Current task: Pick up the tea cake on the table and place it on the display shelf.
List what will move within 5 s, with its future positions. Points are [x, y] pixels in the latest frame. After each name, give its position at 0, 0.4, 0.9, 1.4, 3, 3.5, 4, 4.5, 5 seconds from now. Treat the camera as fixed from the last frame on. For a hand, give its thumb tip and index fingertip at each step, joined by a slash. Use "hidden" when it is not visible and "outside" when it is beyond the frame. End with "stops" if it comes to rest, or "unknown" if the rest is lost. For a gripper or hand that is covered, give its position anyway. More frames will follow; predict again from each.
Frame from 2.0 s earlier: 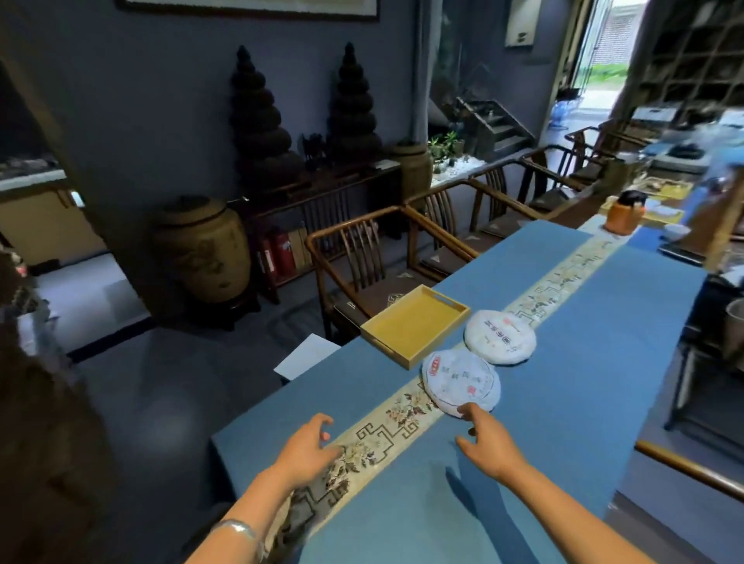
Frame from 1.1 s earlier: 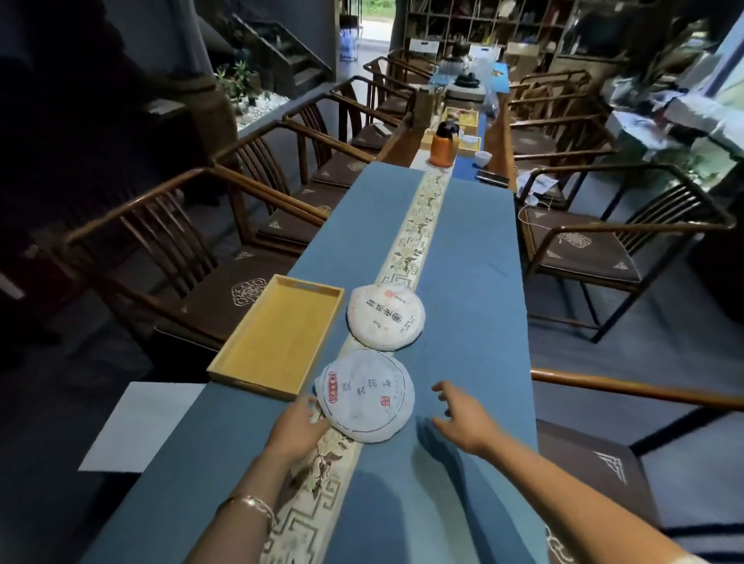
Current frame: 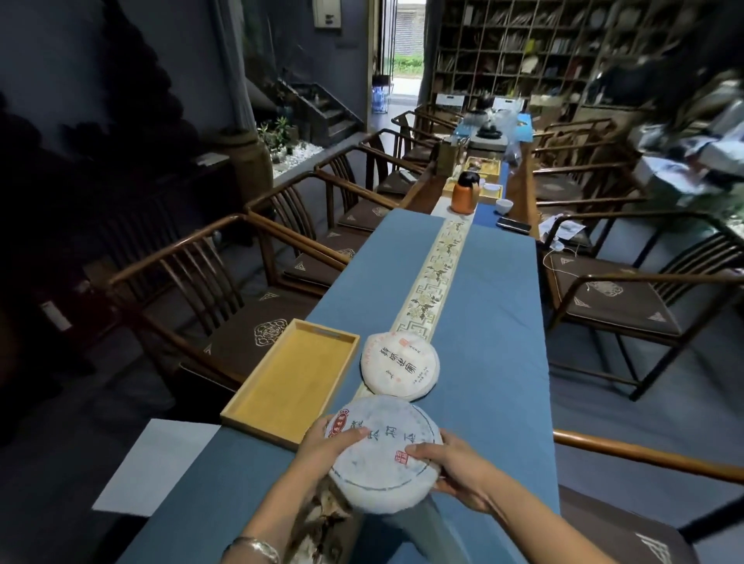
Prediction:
white tea cake with red label and dark rim pattern: [382, 452] [355, 455] outside hidden hidden hidden hidden hidden hidden
left hand: [369, 438]/[354, 425] [340, 448]/[318, 404] unknown
right hand: [404, 458]/[401, 440] [391, 447]/[380, 416] outside unknown

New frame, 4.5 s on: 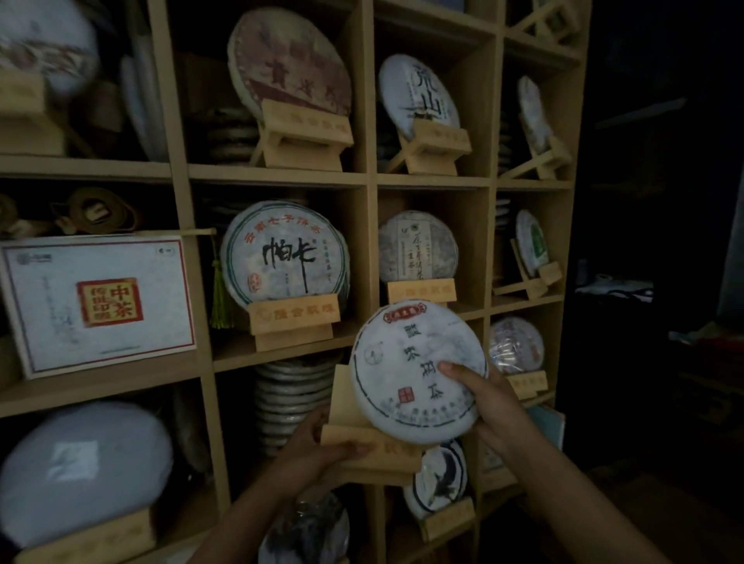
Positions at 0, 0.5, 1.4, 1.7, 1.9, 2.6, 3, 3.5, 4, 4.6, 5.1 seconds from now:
white tea cake with red label and dark rim pattern: [418, 371] [449, 349] [429, 389] [431, 430] [417, 442] [357, 534] [343, 535] [358, 533] [384, 543] outside [400, 526]
wooden tea cake stand: [370, 444] [409, 434] [429, 465] [441, 520] [436, 526] outside outside outside outside outside outside
left hand: [371, 465]/[353, 418] [412, 443]/[389, 412] [427, 481]/[396, 423] [428, 542]/[394, 472] [411, 548]/[381, 488] outside outside outside outside/[275, 559] [380, 539]/[378, 527] [371, 490]/[375, 460]
right hand: [439, 366]/[436, 347] [468, 348]/[468, 328] [465, 363]/[478, 328] [449, 395]/[439, 359] [432, 408]/[419, 376] [388, 473]/[386, 458] [411, 551]/[400, 510] outside/[415, 522] outside outside outside/[436, 562]

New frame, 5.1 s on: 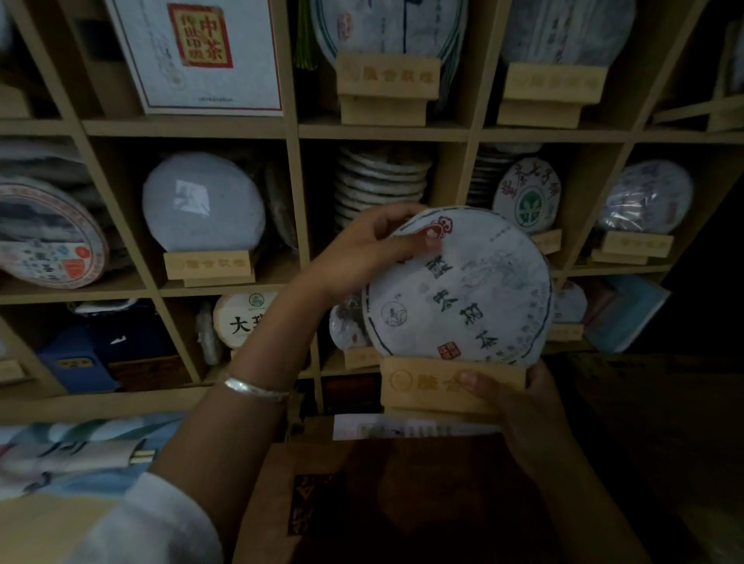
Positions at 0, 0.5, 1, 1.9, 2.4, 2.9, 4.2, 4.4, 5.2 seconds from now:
white tea cake with red label and dark rim pattern: [457, 292] [432, 306] [469, 260] [388, 207] [374, 209] [377, 213] [370, 209] stops
wooden tea cake stand: [451, 388] [434, 397] [456, 343] [381, 268] [370, 263] [371, 262] [365, 258] stops
left hand: [437, 251]/[447, 229] [417, 272]/[427, 289] [382, 262]/[383, 224] [365, 277]/[358, 246] [353, 273]/[349, 242] [357, 270]/[342, 239] [350, 268]/[337, 245] [350, 267]/[337, 246] [352, 261]/[332, 248]
right hand: [460, 387]/[483, 334] [441, 393]/[466, 341] [465, 335]/[486, 294] [388, 265]/[401, 237] [375, 260]/[391, 231] [378, 262]/[395, 236] [386, 224]/[400, 218] [385, 225]/[401, 219] [390, 221]/[414, 217]

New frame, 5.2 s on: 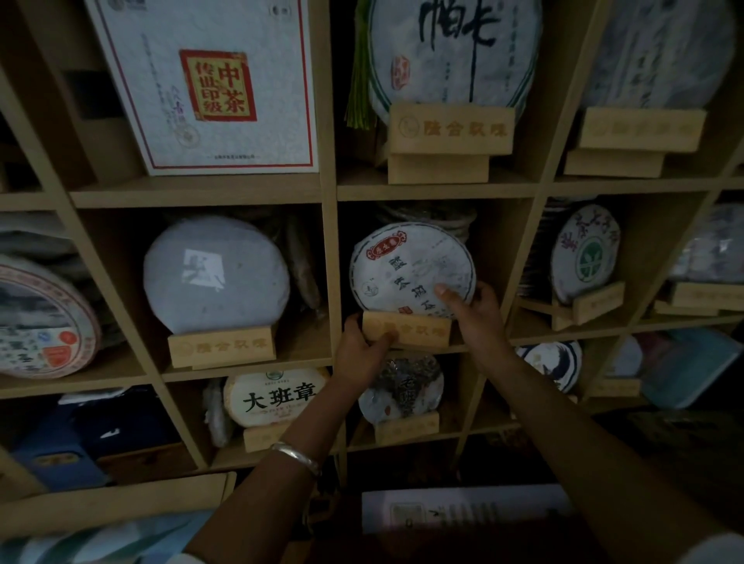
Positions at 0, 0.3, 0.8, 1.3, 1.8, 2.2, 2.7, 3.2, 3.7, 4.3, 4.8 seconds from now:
left hand: [391, 331]/[364, 313] [385, 340]/[364, 324] [373, 366]/[358, 364] [303, 442]/[282, 427] unknown
right hand: [438, 287]/[461, 277] [448, 304]/[468, 293] [469, 355]/[470, 330] [404, 440]/[396, 406] outside unknown

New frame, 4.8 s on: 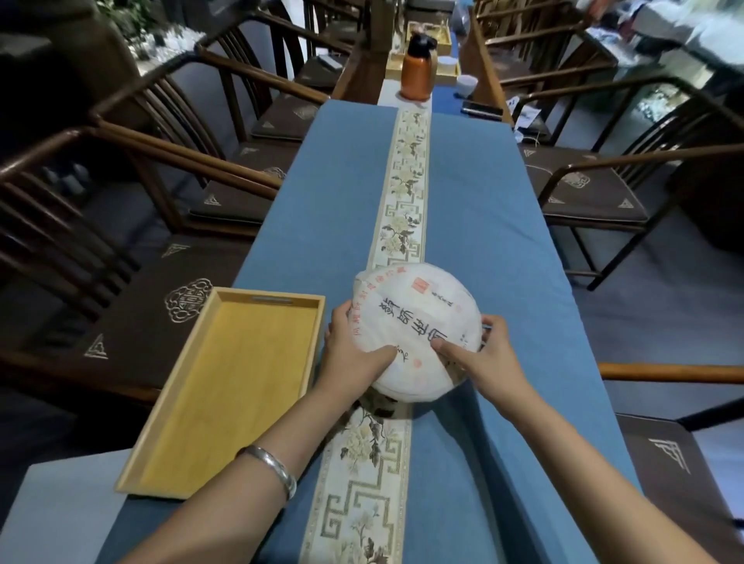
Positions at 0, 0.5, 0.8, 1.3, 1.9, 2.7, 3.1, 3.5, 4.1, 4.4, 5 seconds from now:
cream tea cake with black calligraphy: [416, 331] [600, 531] hidden hidden hidden hidden hidden hidden hidden hidden hidden
left hand: [399, 352]/[360, 304] [509, 524]/[511, 334] unknown
right hand: [436, 343]/[469, 319] outside/[695, 520] unknown

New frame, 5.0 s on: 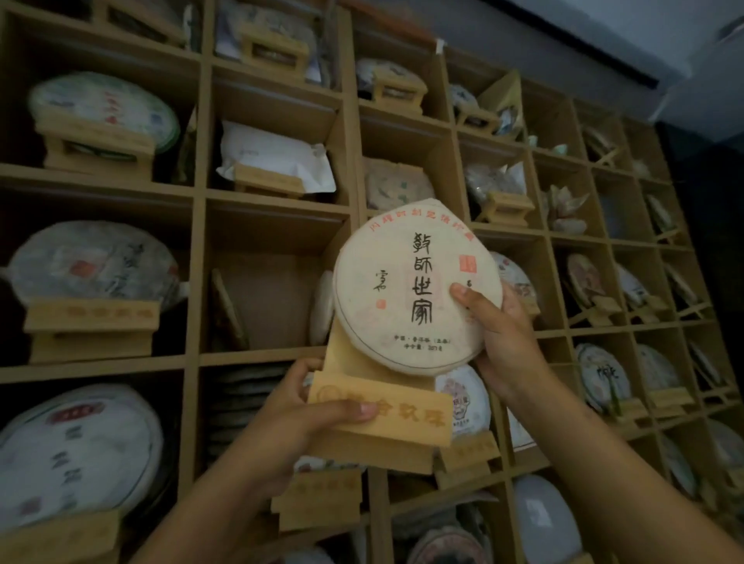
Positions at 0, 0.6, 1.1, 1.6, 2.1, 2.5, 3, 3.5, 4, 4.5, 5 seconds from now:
cream tea cake with black calligraphy: [417, 288] [401, 440] [351, 555] outside [243, 533] [231, 538] [259, 552] outside outside [287, 563] [305, 532]
wooden tea cake stand: [378, 413] outside outside outside outside outside outside outside outside outside outside
left hand: [379, 417]/[349, 369] outside/[347, 507] outside outside outside outside outside [209, 510]/[259, 450] [206, 488]/[214, 421] [194, 563]/[208, 484] outside/[164, 535]
right hand: [453, 291]/[455, 267] [446, 458]/[440, 410] [431, 470]/[415, 436] [358, 461]/[322, 493] [332, 543]/[309, 502] outside/[365, 533] outside outside outside outside outside

